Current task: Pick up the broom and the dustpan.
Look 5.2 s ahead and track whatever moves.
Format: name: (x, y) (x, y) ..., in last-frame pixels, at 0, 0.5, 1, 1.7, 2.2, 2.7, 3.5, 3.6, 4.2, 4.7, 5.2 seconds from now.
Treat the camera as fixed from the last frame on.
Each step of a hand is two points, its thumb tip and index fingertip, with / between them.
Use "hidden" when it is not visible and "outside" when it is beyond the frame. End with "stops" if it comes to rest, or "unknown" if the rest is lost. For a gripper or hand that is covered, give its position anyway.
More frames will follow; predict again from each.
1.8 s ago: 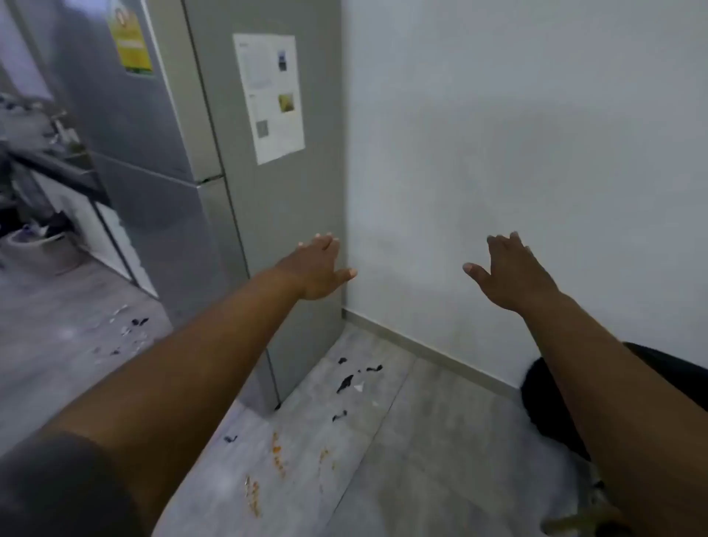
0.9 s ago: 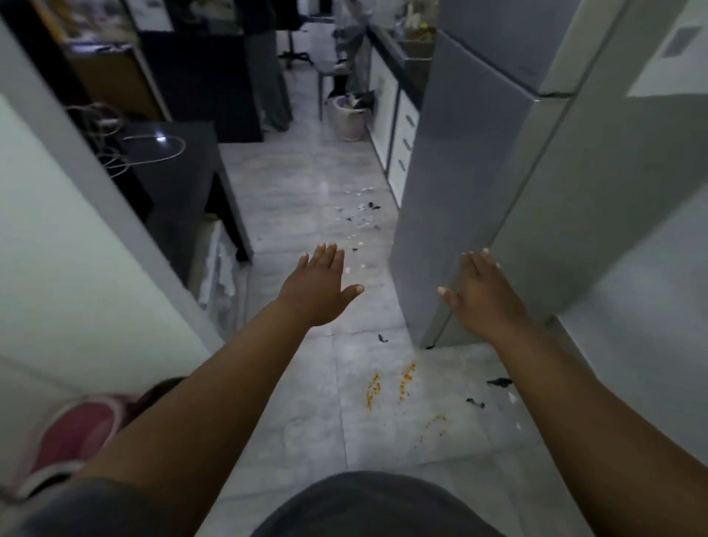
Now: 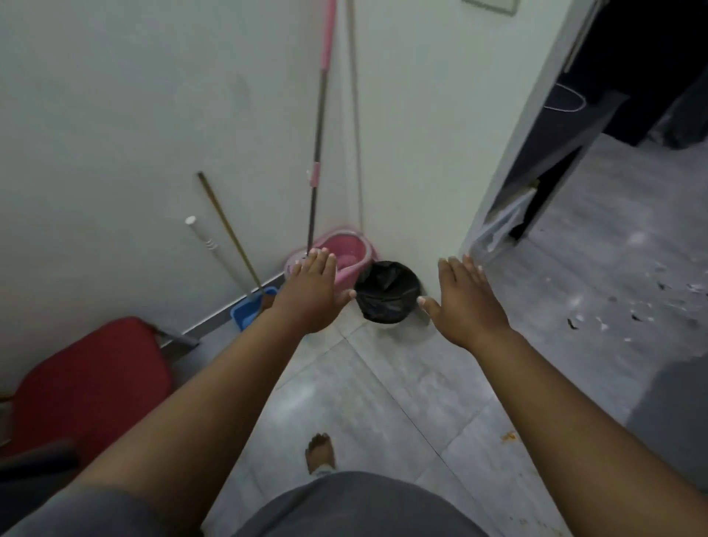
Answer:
wooden-handled straw broom: (250, 269) (250, 269) (250, 269) (250, 269) (250, 269) (255, 272) (244, 262) (247, 264) (288, 278) (380, 315) (495, 406)
blue dustpan with long white handle: (250, 309) (250, 309) (250, 309) (250, 309) (250, 309) (255, 301) (244, 295) (246, 298) (275, 309) (350, 330) (444, 383)
left hand: (351, 288)/(329, 251) (217, 261)/(192, 236) (202, 235)/(175, 221) (204, 232)/(185, 229) (199, 231)/(182, 232) (210, 229)/(203, 228) (199, 203)/(194, 200) (203, 203)/(199, 202) (255, 206)/(252, 201) (373, 242)/(376, 235) (520, 304)/(514, 296)
right hand: (422, 292)/(445, 257) (276, 246)/(290, 212) (241, 214)/(244, 187) (219, 207)/(223, 189) (206, 203)/(220, 201) (214, 206)/(222, 206) (200, 175)/(207, 181) (206, 177)/(212, 182) (271, 181)/(272, 188) (414, 223)/(413, 233) (615, 337)/(606, 346)

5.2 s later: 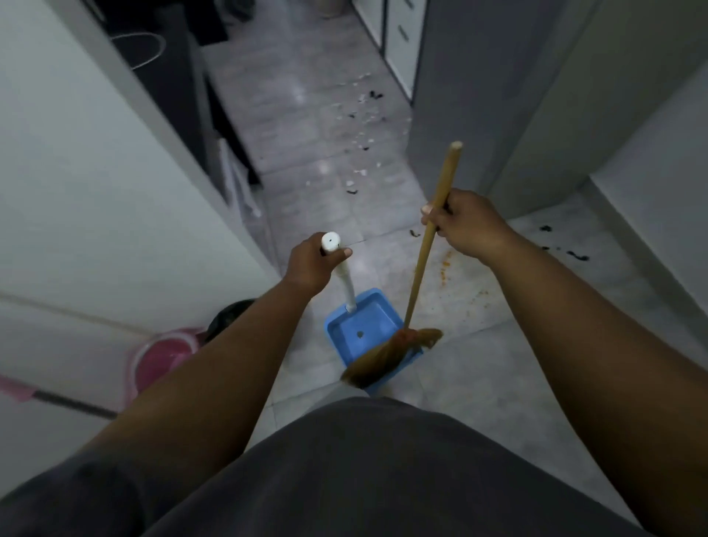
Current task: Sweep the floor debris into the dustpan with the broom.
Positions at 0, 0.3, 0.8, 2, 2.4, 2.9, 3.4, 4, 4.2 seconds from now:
wooden-handled straw broom: (410, 310) (472, 300) (553, 358) outside outside outside (688, 207) (690, 210) (681, 197)
blue dustpan with long white handle: (367, 334) (408, 316) (448, 330) (609, 326) (626, 290) (615, 266) (634, 271) (638, 291) (645, 288)
left hand: (349, 250)/(337, 249) (420, 224)/(410, 219) (513, 233)/(500, 225) outside/(689, 216) outside outside/(689, 178) outside/(706, 208) outside/(705, 251) outside
right hand: (423, 205)/(424, 214) (532, 195)/(527, 211) outside outside outside outside outside outside outside

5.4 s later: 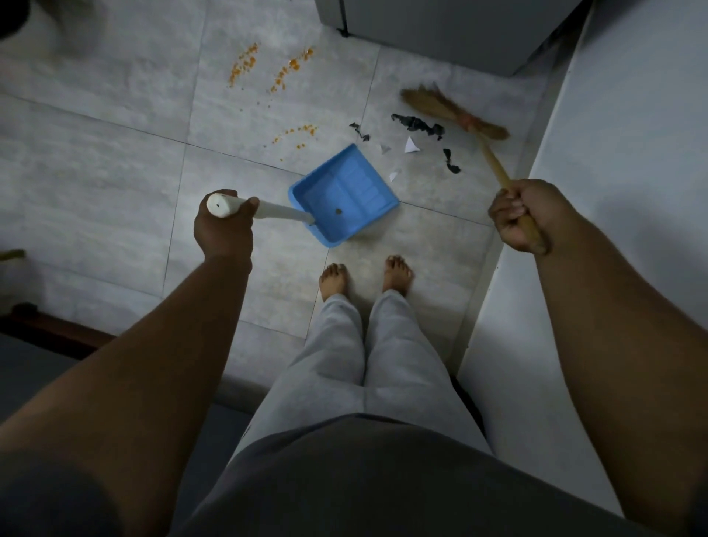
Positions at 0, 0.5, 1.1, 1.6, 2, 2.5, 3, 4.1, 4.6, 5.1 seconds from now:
wooden-handled straw broom: (487, 151) (433, 171) (483, 193) (470, 201) (417, 250) (444, 213) (302, 141) outside outside outside
blue dustpan with long white handle: (342, 196) (315, 203) (328, 209) (332, 200) (325, 207) (313, 212) (201, 231) outside outside outside
left hand: (255, 204)/(238, 201) (245, 217)/(226, 214) (257, 222)/(238, 214) (268, 206)/(249, 197) (262, 217)/(241, 207) (222, 217)/(202, 214) (77, 284)/(57, 291) outside outside outside
right hand: (504, 193)/(511, 192) (482, 215)/(485, 224) (499, 228)/(508, 227) (519, 265)/(516, 275) (466, 302)/(467, 312) (502, 277)/(504, 289) (394, 183)/(391, 197) outside outside outside

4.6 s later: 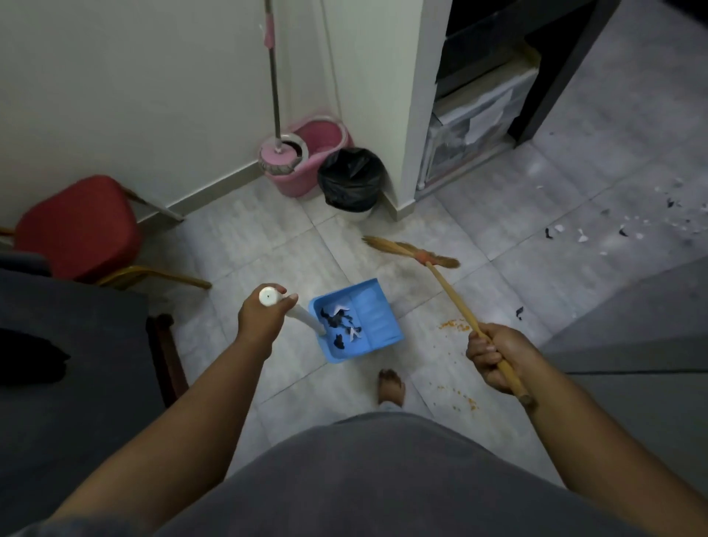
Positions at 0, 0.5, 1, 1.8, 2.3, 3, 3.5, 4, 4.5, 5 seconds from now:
wooden-handled straw broom: (448, 288) (507, 203) (572, 148) (663, 87) (651, 68) (698, 124) (669, 145) outside outside outside
blue dustpan with long white handle: (353, 321) (408, 215) (471, 131) (578, 81) (580, 68) (592, 84) (603, 82) (650, 89) outside outside
left hand: (295, 295)/(285, 293) (366, 185)/(358, 182) (445, 99)/(437, 97) (551, 50)/(544, 49) (551, 48)/(554, 38) (577, 55)/(571, 55) (587, 51)/(590, 44) (642, 47)/(636, 45) outside outside
right hand: (477, 324)/(478, 332) (523, 241)/(524, 241) (568, 192)/(567, 186) (656, 122)/(661, 113) (639, 94)/(645, 84) (670, 155)/(677, 145) (651, 171)/(644, 169) (707, 159)/outside outside (672, 131)/(680, 114)

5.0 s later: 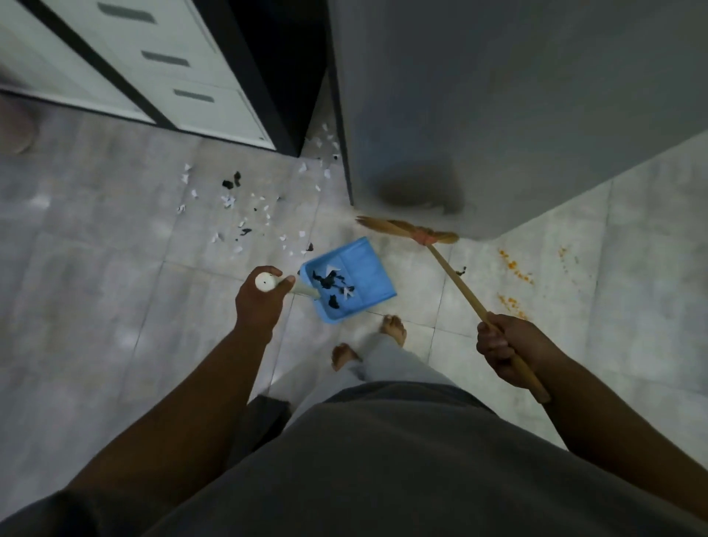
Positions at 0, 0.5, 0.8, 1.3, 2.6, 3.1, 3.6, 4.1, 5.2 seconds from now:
wooden-handled straw broom: (446, 266) (521, 283) (484, 281) (383, 256) (355, 276) (238, 247) (308, 288) (404, 350) (221, 223)
blue dustpan with long white handle: (346, 280) (388, 257) (359, 245) (290, 223) (215, 227) (159, 214) (193, 221) (277, 254) (132, 198)
left hand: (291, 281)/(281, 278) (331, 237)/(323, 230) (302, 219)/(297, 210) (245, 194)/(240, 183) (160, 198)/(157, 188) (108, 186)/(99, 175) (141, 188)/(140, 179) (223, 210)/(224, 202) (69, 176)/(57, 166)
right hand: (485, 316)/(486, 326) (534, 331)/(537, 336) (479, 309)/(482, 308) (383, 292)/(380, 292) (351, 314)/(345, 316) (237, 280)/(227, 279) (304, 331)/(294, 331) (397, 371)/(396, 367) (224, 264)/(213, 264)

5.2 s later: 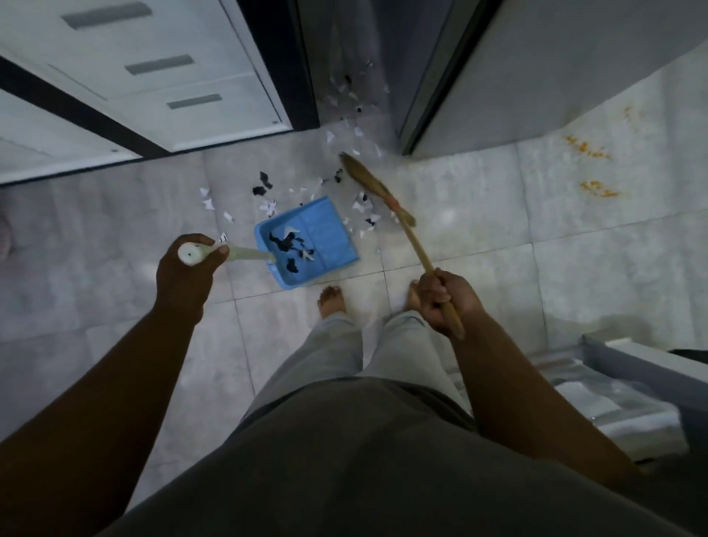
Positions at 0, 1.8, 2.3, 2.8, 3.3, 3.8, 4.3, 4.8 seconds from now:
wooden-handled straw broom: (407, 228) (363, 71) (364, 161) (361, 166) (399, 201) (411, 228) (449, 242) (402, 295)
blue dustpan with long white handle: (305, 244) (324, 113) (303, 184) (278, 228) (275, 244) (312, 234) (288, 236) (230, 256)
left hand: (226, 251)/(213, 246) (258, 150)/(247, 143) (222, 222)/(212, 217) (198, 259)/(184, 253) (185, 264)/(168, 258) (216, 253)/(201, 245) (187, 245)/(175, 235) (139, 254)/(122, 245)
right hand: (431, 271)/(432, 276) (387, 108)/(387, 106) (400, 198)/(401, 200) (387, 195)/(383, 197) (441, 239)/(442, 246) (445, 262)/(448, 267) (494, 304)/(490, 317) (431, 343)/(432, 364)

